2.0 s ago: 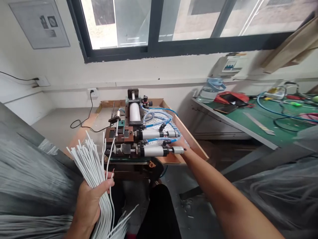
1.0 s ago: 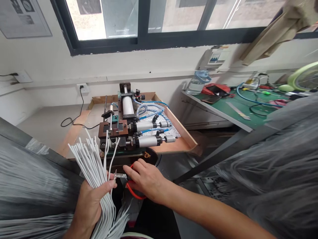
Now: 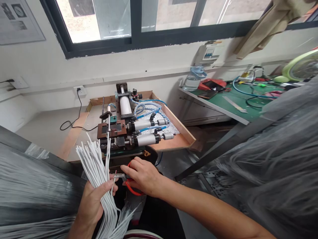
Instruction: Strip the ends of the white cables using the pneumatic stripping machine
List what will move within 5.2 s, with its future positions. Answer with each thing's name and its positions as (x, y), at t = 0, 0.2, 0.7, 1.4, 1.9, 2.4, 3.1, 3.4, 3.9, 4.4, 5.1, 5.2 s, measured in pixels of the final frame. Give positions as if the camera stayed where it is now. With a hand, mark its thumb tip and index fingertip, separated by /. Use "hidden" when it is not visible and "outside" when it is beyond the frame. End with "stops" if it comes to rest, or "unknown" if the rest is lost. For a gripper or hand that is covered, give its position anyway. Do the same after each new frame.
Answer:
large bundle of white cables: (99, 179) (100, 178) (91, 176) (88, 176) (81, 170) (84, 165) (84, 170) (85, 168) (88, 166) (88, 165) stops
red-handled scissors: (128, 181) (131, 186) (165, 138) (161, 128) stops
small bunch of stripped white cables: hidden hidden hidden hidden (109, 153) (112, 150) (121, 159) (121, 158) (123, 156) stops
left hand: (113, 180)/(111, 175) (112, 179)/(111, 173) (104, 172)/(102, 169) (97, 172)/(97, 172) (97, 167)/(94, 166) (101, 164)/(96, 164) (99, 168)/(98, 168) (101, 167)/(98, 168) (102, 167)/(101, 166) (103, 165)/(100, 165) (104, 164)/(103, 163) (103, 164)/(102, 163)
right hand: (127, 181)/(123, 168) (129, 184)/(127, 177) (166, 136)/(168, 135) (102, 187)/(95, 196) (110, 150)/(106, 154) (111, 148)/(109, 151) (112, 154)/(109, 160) (113, 151)/(111, 156) (109, 155)/(110, 161) (111, 153)/(115, 159) (107, 155)/(107, 161) (111, 152)/(110, 159)

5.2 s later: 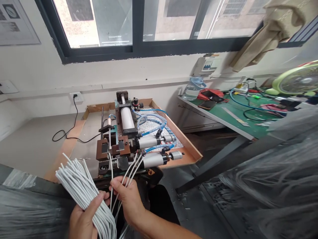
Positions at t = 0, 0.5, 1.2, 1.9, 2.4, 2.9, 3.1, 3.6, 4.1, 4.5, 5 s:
small bunch of stripped white cables: (125, 183) (125, 176) (126, 181) (122, 182) (123, 180) (127, 179) (126, 177) (126, 179) (124, 175) (125, 183) (121, 181)
right hand: (113, 180)/(111, 188) (113, 172)/(114, 179) (111, 178)/(110, 182) (108, 182)/(107, 187) (110, 178)/(109, 183) (114, 176)/(113, 183) (114, 174)/(113, 180) (113, 176)/(112, 182) (111, 172)/(110, 177) (113, 180)/(110, 187) (109, 182)/(107, 188)

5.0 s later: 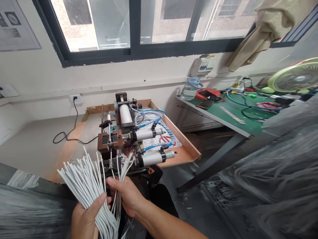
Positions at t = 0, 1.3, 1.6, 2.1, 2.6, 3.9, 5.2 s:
small bunch of stripped white cables: (122, 179) (128, 178) (122, 182) (127, 174) (122, 175) (126, 176) (124, 181)
right hand: (110, 181)/(108, 187) (115, 179)/(115, 184) (107, 189)/(109, 190) (114, 174)/(115, 178) (108, 175)/(108, 178) (114, 176)/(113, 180) (110, 180)/(111, 183)

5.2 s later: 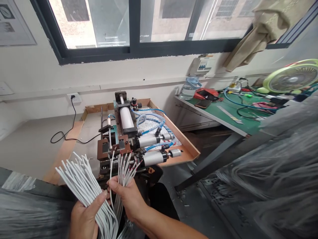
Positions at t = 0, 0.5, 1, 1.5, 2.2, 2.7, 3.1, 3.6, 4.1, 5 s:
large bundle of white cables: (88, 191) (88, 191) (88, 194) (89, 194) (81, 197) (76, 203) (72, 208) (78, 197) (89, 197) (88, 193)
small bunch of stripped white cables: (124, 182) (123, 175) (127, 185) (126, 185) (139, 201) (139, 218) (133, 191) (129, 181) (134, 229) (125, 230)
left hand: (106, 193)/(104, 189) (105, 192)/(102, 189) (104, 194)/(103, 189) (104, 196)/(103, 192) (97, 195)/(98, 188) unknown
right hand: (110, 182)/(111, 184) (112, 175)/(111, 179) (111, 190)/(113, 197) (111, 191)/(112, 197) (126, 213)/(121, 225) outside (120, 194)/(115, 201) (117, 186)/(114, 194) (144, 195)/(143, 178) (112, 181)/(109, 185)

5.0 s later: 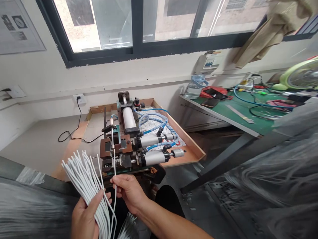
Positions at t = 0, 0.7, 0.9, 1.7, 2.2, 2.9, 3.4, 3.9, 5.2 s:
large bundle of white cables: (91, 189) (90, 185) (90, 184) (95, 182) (93, 184) (93, 183) (92, 182) (95, 186) (97, 187)
small bunch of stripped white cables: (115, 179) (121, 176) (130, 178) (124, 179) (128, 176) (129, 176) (125, 173) (122, 181) (124, 180)
left hand: (103, 192)/(100, 187) (105, 188)/(100, 181) (106, 187)/(102, 182) (109, 188)/(105, 183) (107, 187)/(103, 185) (106, 188)/(104, 185) (106, 185)/(104, 182) (107, 188)/(105, 183) (110, 192)/(107, 186)
right hand: (115, 178)/(111, 182) (110, 178)/(110, 183) (116, 175)/(114, 180) (112, 175)/(111, 181) (116, 171)/(114, 177) (117, 173)/(116, 182) (115, 171)/(113, 176) (110, 179)/(110, 184) (111, 178)/(112, 183)

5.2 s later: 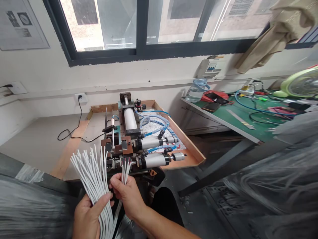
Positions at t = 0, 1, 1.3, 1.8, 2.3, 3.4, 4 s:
small bunch of stripped white cables: (124, 181) (124, 180) (126, 183) (126, 173) (130, 183) (126, 179) (128, 178)
left hand: (109, 192)/(107, 187) (106, 196)/(103, 192) (105, 193)/(104, 189) (106, 187)/(102, 183) (106, 189)/(104, 186) (108, 191)/(104, 187) (104, 188)/(103, 184)
right hand: (111, 179)/(111, 184) (112, 180)/(111, 184) (113, 181)/(113, 185) (116, 171)/(117, 176) (116, 178)/(115, 185) (112, 180)/(113, 184) (118, 175)/(114, 180)

